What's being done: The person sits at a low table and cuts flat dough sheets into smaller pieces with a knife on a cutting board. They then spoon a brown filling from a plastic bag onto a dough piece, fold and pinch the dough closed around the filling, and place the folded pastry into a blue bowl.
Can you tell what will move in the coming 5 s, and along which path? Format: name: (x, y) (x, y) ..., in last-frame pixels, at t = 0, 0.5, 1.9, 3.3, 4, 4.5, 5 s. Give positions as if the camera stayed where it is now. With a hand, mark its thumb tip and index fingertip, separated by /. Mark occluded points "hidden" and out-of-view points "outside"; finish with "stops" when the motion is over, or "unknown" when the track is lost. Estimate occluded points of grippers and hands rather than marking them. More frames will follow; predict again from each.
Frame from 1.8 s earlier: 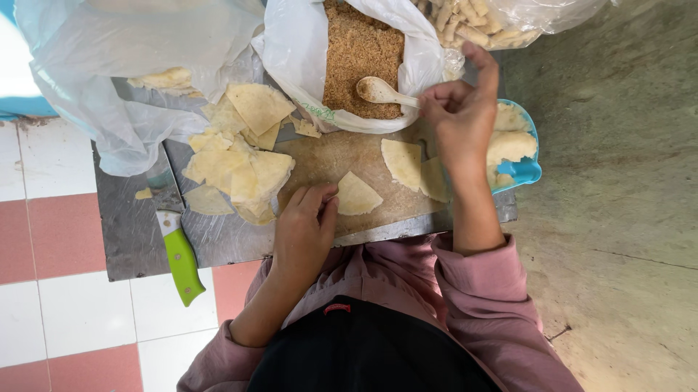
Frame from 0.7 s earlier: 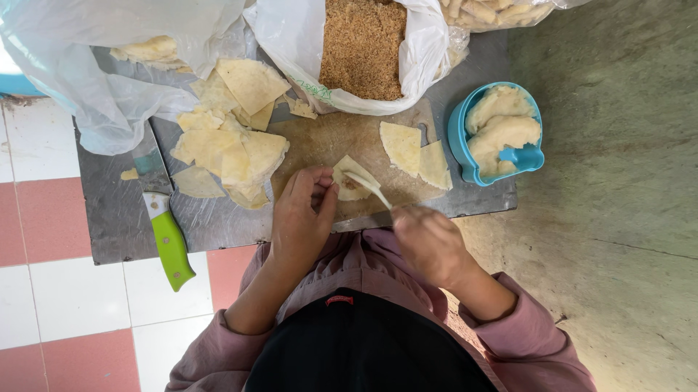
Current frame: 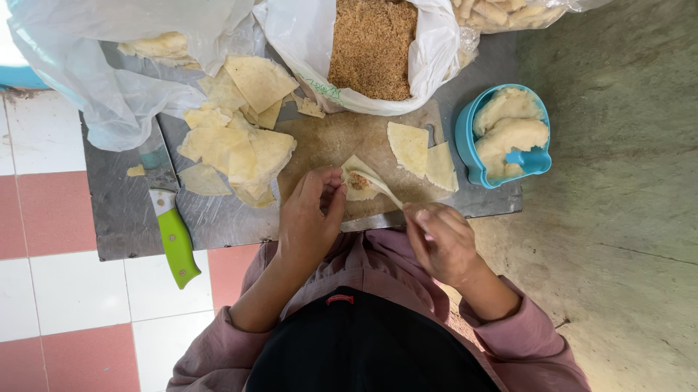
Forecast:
small white plastic spoon: (377, 186) (386, 160) (380, 80) stops
left hand: (343, 189)/(337, 174) (343, 189)/(337, 176) (346, 213)/(354, 192) (343, 201)/(346, 185) (345, 190)/(342, 180) (343, 174)/(334, 167) (337, 187)/(343, 171)
right hand: (407, 214)/(424, 211) (428, 175)/(462, 154) (364, 191)/(392, 138) (361, 189)/(391, 138) (356, 194)/(376, 146) (356, 183)/(374, 134) (353, 185)/(371, 144)

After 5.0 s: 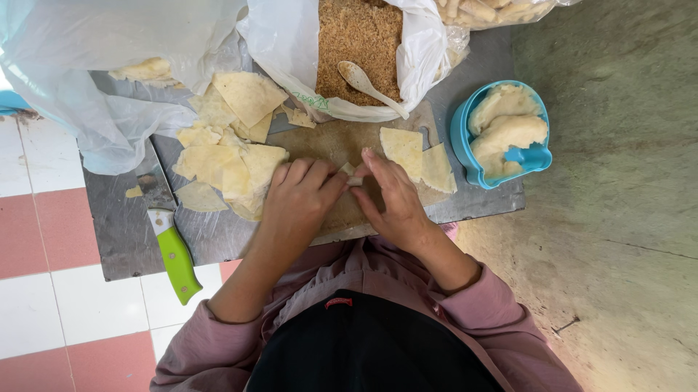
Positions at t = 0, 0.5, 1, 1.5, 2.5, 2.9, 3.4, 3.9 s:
triangular dough piece: (351, 177) (348, 175) (349, 167) (345, 160) hidden hidden hidden hidden
triangular dough piece: (401, 149) (401, 149) (401, 149) (401, 149) (401, 149) (398, 140) (352, 179) (354, 200)
left hand: (336, 192)/(342, 177) (343, 185)/(341, 171) (332, 185)/(335, 148) (288, 194)/(295, 150) (287, 198)/(278, 175) (311, 198)/(307, 184) (340, 183)/(344, 166) (346, 212)/(341, 198)
right hand: (353, 189)/(366, 149) (353, 183)/(362, 146) (368, 183)/(363, 150) (354, 168)/(360, 127) unknown

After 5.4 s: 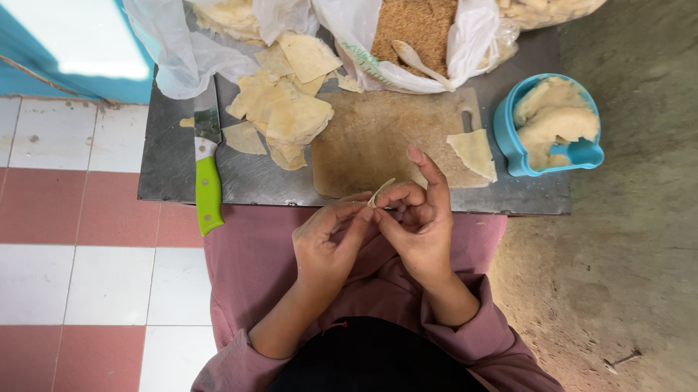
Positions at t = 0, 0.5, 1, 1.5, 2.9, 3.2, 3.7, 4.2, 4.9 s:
small white plastic spoon: (419, 64) (419, 64) (419, 64) (419, 64) (419, 64) (414, 64) (431, 53) (428, 61) (411, 172)
triangular dough piece: (380, 193) (302, 185) (322, 184) (447, 158) (391, 168) stops
speckled triangular dough piece: hidden (410, 156) (302, 107) stops
left hand: (365, 214)/(362, 205) (257, 197)/(271, 189) (317, 193)/(311, 175) (426, 154)/(426, 143) (370, 168)/(364, 166) (368, 173)/(363, 172) (365, 178)/(362, 175) (363, 176)/(362, 171) (366, 175)/(366, 164)
right hand: (377, 216)/(417, 153) (442, 157)/(460, 117) (352, 186)/(366, 118) (504, 182)/(518, 174) (429, 176)/(405, 141) (448, 98)/(454, 95) (451, 71)/(450, 66) (470, 60)/(462, 58) (454, 187)/(449, 179)

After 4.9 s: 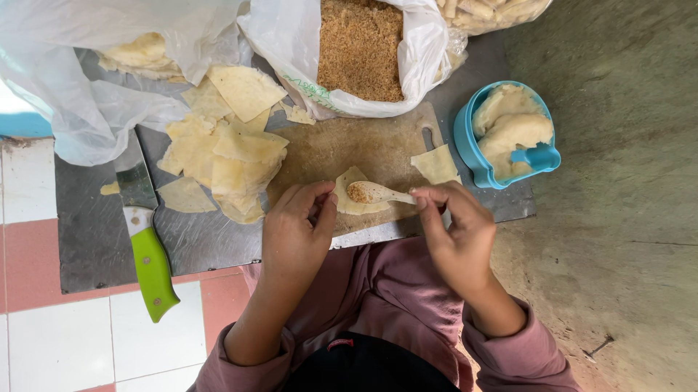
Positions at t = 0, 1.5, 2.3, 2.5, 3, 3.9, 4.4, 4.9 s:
small white plastic spoon: (378, 193) (381, 74) stops
left hand: (332, 200)/(329, 188) (343, 209)/(345, 202) (345, 215)/(348, 201) (345, 212)/(349, 202) (345, 215)/(349, 204) (348, 198)/(337, 192) (346, 204)/(340, 199) (342, 194)/(338, 191)
right hand: (423, 199)/(417, 192) (387, 204)/(396, 147) (367, 219)/(373, 202) (373, 211)/(377, 203) (365, 226)/(362, 210) (361, 206)/(367, 195) (361, 206)/(365, 195) (363, 202)/(360, 189)

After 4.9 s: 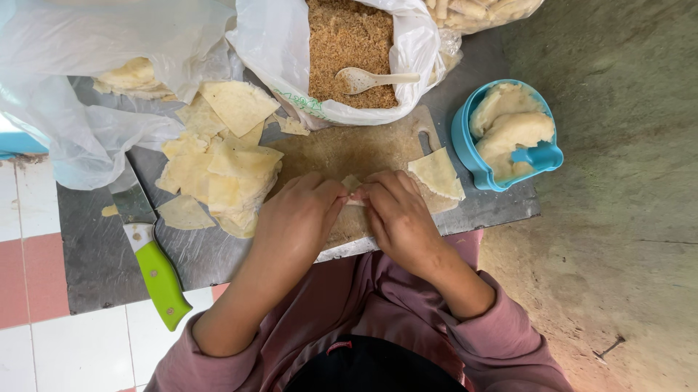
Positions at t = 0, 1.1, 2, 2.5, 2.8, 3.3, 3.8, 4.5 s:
triangular dough piece: (353, 195) (349, 191) (348, 150) hidden hidden hidden hidden hidden
speckled triangular dough piece: (244, 162) (244, 162) (244, 162) (244, 162) (244, 162) (244, 162) (241, 166) (364, 207)
ragged-edged dough piece: (437, 174) (437, 174) (437, 174) (437, 174) (429, 163) (368, 193) (423, 158) (423, 158)
left hand: (343, 200)/(339, 197) (332, 220)/(338, 189) (260, 198)/(244, 158) (276, 200)/(250, 164) (295, 212)/(286, 186) (324, 218)/(319, 187) (248, 182)/(227, 171) (359, 205)/(361, 184)
right hand: (364, 206)/(360, 194) (365, 205)/(356, 184) (366, 154)/(363, 143) (553, 4)/outside (437, 172)/(439, 165) (373, 229)/(371, 211) (306, 191)/(303, 166) (407, 232)/(399, 221)

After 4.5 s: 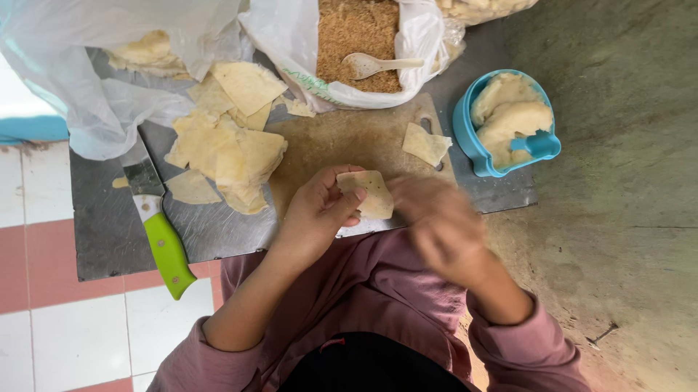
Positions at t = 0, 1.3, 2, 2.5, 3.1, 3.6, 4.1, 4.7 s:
small white plastic spoon: (377, 65) (377, 65) (377, 65) (377, 65) (376, 63) (373, 59) (400, 119) (358, 195)
speckled triangular dough piece: (366, 193) (343, 177) (345, 175) (394, 153) (348, 180) stops
left hand: (361, 193)/(363, 173) (323, 173)/(306, 145) (317, 169)/(310, 167) (375, 154)/(369, 141) (329, 180)/(317, 175) (328, 177)/(322, 179) (323, 179)/(320, 177) (322, 181)/(320, 175)
right hand: (408, 218)/(400, 205) (376, 185)/(348, 147) (390, 170)/(372, 140) (473, 166)/(484, 158) (399, 51)/(407, 42) (399, 51)/(393, 47) (454, 113)/(441, 111) (383, 227)/(379, 213)

